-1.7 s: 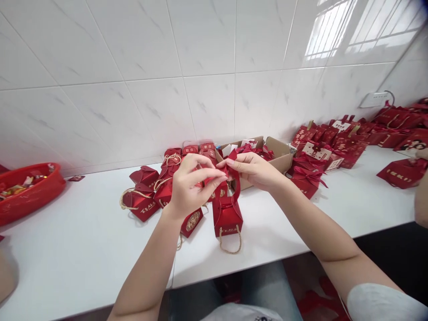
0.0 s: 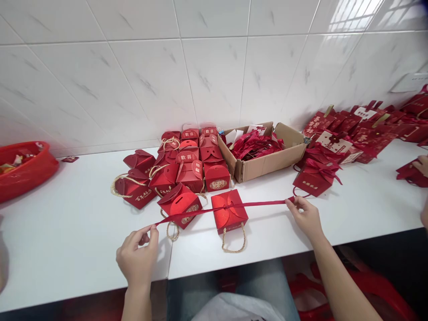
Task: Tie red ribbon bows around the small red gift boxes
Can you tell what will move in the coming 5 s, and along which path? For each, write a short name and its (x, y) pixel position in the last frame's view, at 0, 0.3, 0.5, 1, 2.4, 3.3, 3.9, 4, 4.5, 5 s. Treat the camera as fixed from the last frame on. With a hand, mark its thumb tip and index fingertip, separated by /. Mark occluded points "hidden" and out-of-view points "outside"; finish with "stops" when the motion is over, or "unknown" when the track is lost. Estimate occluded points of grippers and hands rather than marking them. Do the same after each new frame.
red satin ribbon: (229, 206) (230, 206) (229, 205) (229, 205) (232, 206) (236, 200) (235, 206) (235, 205) (237, 194) (241, 194)
left hand: (152, 227)/(153, 229) (177, 227)/(173, 222) (220, 215)/(220, 201) (223, 211)/(211, 197) (218, 205)/(208, 213) (236, 194)/(236, 196) (223, 205)/(213, 217) (224, 205)/(214, 216) (243, 195)/(242, 196) (238, 180)/(241, 183)
right hand: (287, 201)/(293, 209) (270, 199)/(272, 185) (237, 221)/(230, 190) (238, 209)/(235, 189) (255, 201)/(261, 214) (237, 201)/(237, 196) (238, 200)/(235, 202) (237, 201)/(233, 201) (234, 207)/(230, 211) (233, 201)/(236, 213)

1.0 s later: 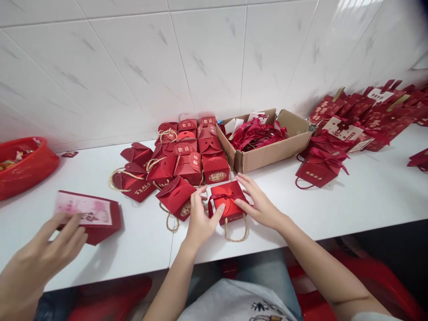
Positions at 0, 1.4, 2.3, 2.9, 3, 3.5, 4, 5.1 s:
red satin ribbon: (227, 196) (230, 199) (234, 193) (233, 199) (232, 198) (234, 188) (239, 186) (232, 193)
left hand: (220, 204)/(209, 190) (215, 198)/(206, 206) (234, 187)/(233, 189) (221, 198)/(211, 210) (222, 198)/(212, 210) (240, 188)/(239, 189) (234, 172)/(238, 176) (224, 202)/(225, 197)
right hand: (236, 202)/(234, 181) (254, 194)/(260, 207) (235, 195)/(235, 188) (235, 193)/(233, 195) (235, 194)/(232, 194) (232, 200)/(228, 204) (231, 194)/(234, 206) (232, 191)/(231, 197)

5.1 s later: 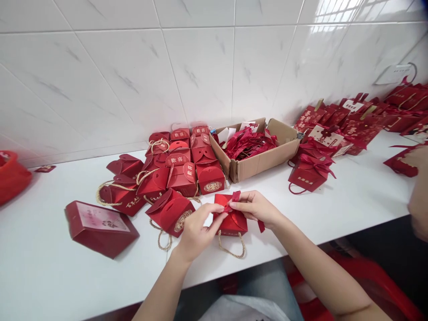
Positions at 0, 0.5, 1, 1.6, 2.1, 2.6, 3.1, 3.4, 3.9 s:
left hand: (222, 215)/(223, 210) (219, 207)/(219, 200) (218, 207)/(213, 202) (226, 207)/(227, 207) stops
right hand: (230, 204)/(229, 209) (228, 207)/(234, 202) (231, 207)/(228, 207) (235, 207)/(230, 208) (237, 205)/(234, 208) stops

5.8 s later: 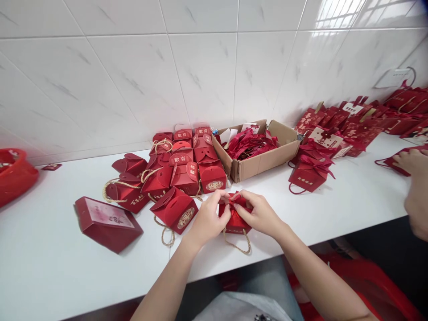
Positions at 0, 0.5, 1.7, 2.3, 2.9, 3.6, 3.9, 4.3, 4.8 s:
red satin ribbon: (233, 202) (233, 202) (234, 206) (238, 211) (235, 213) stops
left hand: (227, 207)/(231, 200) (226, 205)/(233, 196) (227, 206)/(230, 207) (221, 206)/(224, 207) (229, 206)/(226, 211) (236, 211)/(222, 212) (231, 214)/(224, 210) (236, 205)/(222, 209) (236, 209)/(220, 210)
right hand: (237, 206)/(236, 206) (239, 206)/(238, 207) (242, 200)/(246, 209) (247, 206)/(249, 212) (237, 235)/(238, 234) (245, 211)/(237, 207) (247, 211)/(236, 209) (243, 211)/(235, 211) (245, 209)/(236, 207)

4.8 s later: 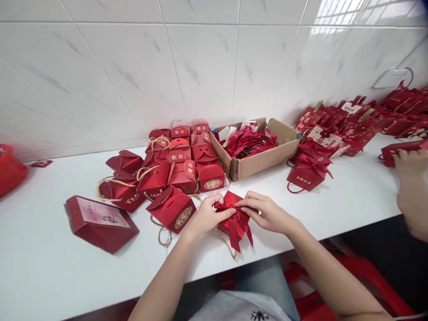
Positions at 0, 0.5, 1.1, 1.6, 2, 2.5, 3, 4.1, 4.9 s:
left hand: (236, 208)/(219, 210) (235, 214)/(217, 213) (238, 211)/(237, 211) (236, 211)/(235, 211) (228, 211)/(225, 208) (228, 209)/(226, 211) (228, 205)/(223, 213) (228, 205)/(217, 213) (205, 260)/(201, 242)
right hand: (245, 209)/(235, 207) (245, 210)/(243, 208) (247, 207)/(243, 205) (247, 207)/(246, 205) (254, 205)/(253, 206) (247, 204)/(247, 206) (245, 206)/(243, 210) (236, 206)/(251, 213) (234, 244)/(256, 205)

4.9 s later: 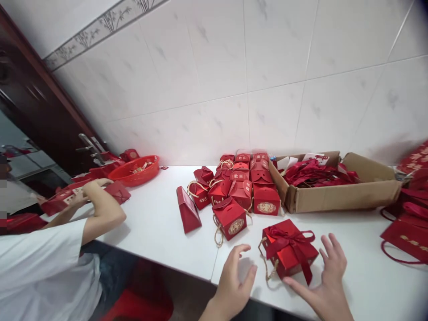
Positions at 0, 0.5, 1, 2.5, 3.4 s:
small red gift box with rope handles: (288, 251) (350, 223) stops
red satin ribbon: (292, 242) (351, 210) stops
dark red gift box with pink picture panel: (189, 210) (189, 210) (189, 208) (297, 212) (297, 212)
left hand: (252, 264)/(250, 246) (237, 287)/(243, 272) (198, 214)/(178, 209) (270, 258)/(263, 239) (270, 256)/(265, 238)
right hand: (284, 264)/(317, 234) (327, 271)/(361, 256) (330, 271)/(354, 258) (328, 270)/(325, 264) (326, 266)/(328, 255)

